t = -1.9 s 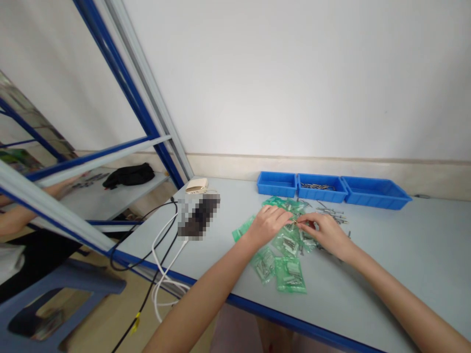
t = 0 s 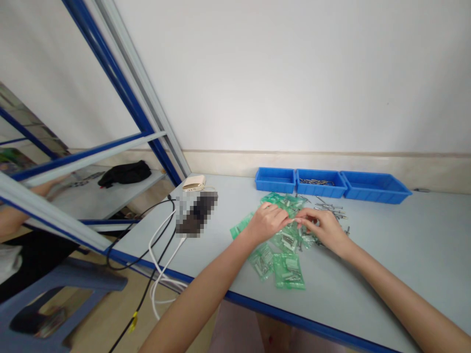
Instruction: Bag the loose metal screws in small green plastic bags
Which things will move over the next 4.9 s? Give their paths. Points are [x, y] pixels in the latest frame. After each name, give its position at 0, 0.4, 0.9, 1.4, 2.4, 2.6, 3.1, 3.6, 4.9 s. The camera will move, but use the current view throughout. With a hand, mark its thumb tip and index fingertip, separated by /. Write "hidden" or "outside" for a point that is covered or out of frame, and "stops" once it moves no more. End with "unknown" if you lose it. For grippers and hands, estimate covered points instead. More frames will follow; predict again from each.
left hand: [292, 220]/[284, 220] [292, 220]/[283, 222] [290, 217]/[281, 219] [256, 199]/[256, 197] [185, 217]/[188, 210] [186, 221]/[189, 213] [185, 229]/[190, 221] [180, 238]/[184, 230] [180, 237]/[179, 225]
right hand: [295, 219]/[294, 223] [296, 219]/[295, 221] [295, 217]/[295, 223] [311, 173]/[310, 174] [320, 206]/[310, 204] [317, 209]/[308, 209] [314, 212]/[306, 214] [312, 215]/[307, 215] [316, 230]/[313, 229]

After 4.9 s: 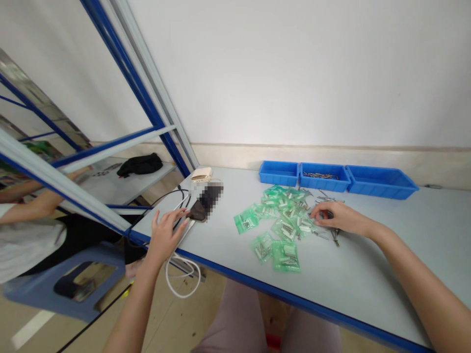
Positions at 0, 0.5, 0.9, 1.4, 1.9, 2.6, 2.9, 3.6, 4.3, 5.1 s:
right hand: [315, 221]/[312, 220] [322, 213]/[320, 210] [323, 213]/[320, 214] [319, 211]/[314, 213] [316, 208]/[311, 211] [311, 211]/[306, 210] [311, 210]/[312, 212] [310, 209]/[308, 210] [309, 209]/[307, 210] [312, 207]/[304, 207]

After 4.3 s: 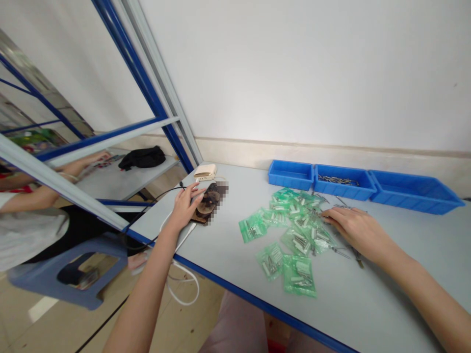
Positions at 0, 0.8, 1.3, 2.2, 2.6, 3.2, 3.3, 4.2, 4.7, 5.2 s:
left hand: [203, 195]/[200, 185] [193, 190]/[196, 178] [317, 211]/[316, 206] [321, 208]/[314, 215] [320, 207]/[316, 211] [320, 207]/[313, 212] [321, 208]/[314, 212] [321, 208]/[315, 210] [322, 208]/[318, 209] [321, 208]/[313, 211]
right hand: [327, 220]/[323, 219] [331, 217]/[320, 216] [330, 210]/[327, 208] [331, 207]/[329, 209] [330, 206]/[327, 207] [328, 210]/[325, 206] [328, 210]/[325, 209] [327, 211]/[324, 208] [327, 210]/[323, 207] [325, 211]/[323, 211]

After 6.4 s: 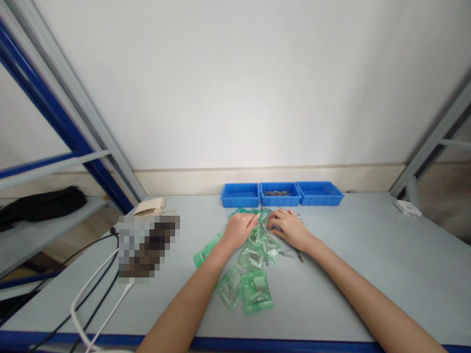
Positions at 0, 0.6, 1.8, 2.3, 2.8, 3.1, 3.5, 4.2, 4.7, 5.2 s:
small metal screw: hidden [269, 226] [268, 221] [269, 223] [269, 224] [267, 224] [267, 224] [268, 224] [276, 199] hidden
left hand: [258, 215]/[256, 228] [264, 224]/[264, 214] [264, 222]/[262, 226] [267, 224]/[264, 225] [267, 224]/[262, 223] [265, 223]/[261, 227] [265, 223]/[262, 226] [267, 225]/[263, 225] [259, 215]/[258, 220] [260, 219]/[255, 227]
right hand: [270, 232]/[268, 230] [273, 226]/[274, 226] [270, 222]/[272, 226] [271, 219]/[273, 229] [271, 221]/[271, 227] [268, 225]/[269, 225] [269, 224]/[268, 223] [270, 222]/[268, 226] [276, 198]/[277, 207] [271, 238]/[270, 237]

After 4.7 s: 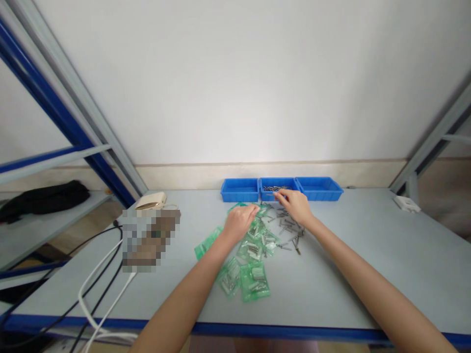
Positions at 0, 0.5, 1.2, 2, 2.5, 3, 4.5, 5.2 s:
left hand: [257, 209]/[257, 214] [258, 212]/[254, 221] [269, 224]/[265, 215] [265, 217]/[263, 218] [267, 219]/[263, 217] [266, 218]/[263, 217] [265, 218]/[262, 219] [260, 211]/[253, 219]
right hand: [275, 193]/[276, 201] [270, 231]/[269, 230] [277, 215]/[277, 218] [270, 214]/[271, 219] [271, 213]/[273, 221] [270, 214]/[271, 221] [268, 216]/[270, 221] [282, 203]/[281, 199]

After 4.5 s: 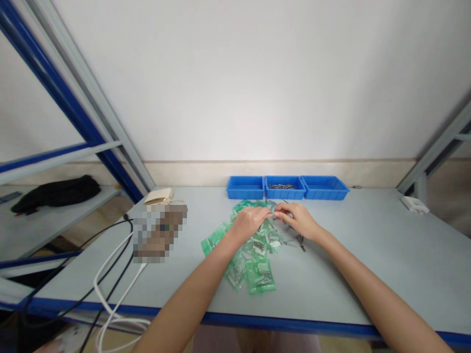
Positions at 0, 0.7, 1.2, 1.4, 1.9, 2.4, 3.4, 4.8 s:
small metal screw: hidden hidden [293, 240] [291, 239] [276, 213] [275, 215] [274, 214] [275, 203]
left hand: [271, 215]/[268, 216] [266, 208]/[258, 216] [264, 208]/[258, 216] [264, 208]/[258, 217] [271, 216]/[269, 212] [272, 217]/[269, 216] [272, 217]/[271, 214] [267, 209]/[264, 211]
right hand: [274, 213]/[275, 218] [287, 201]/[287, 197] [299, 240]/[303, 242] [296, 238]/[297, 237] [278, 211]/[278, 214] [276, 213]/[276, 216] [276, 213]/[275, 216] [277, 200]/[276, 204]

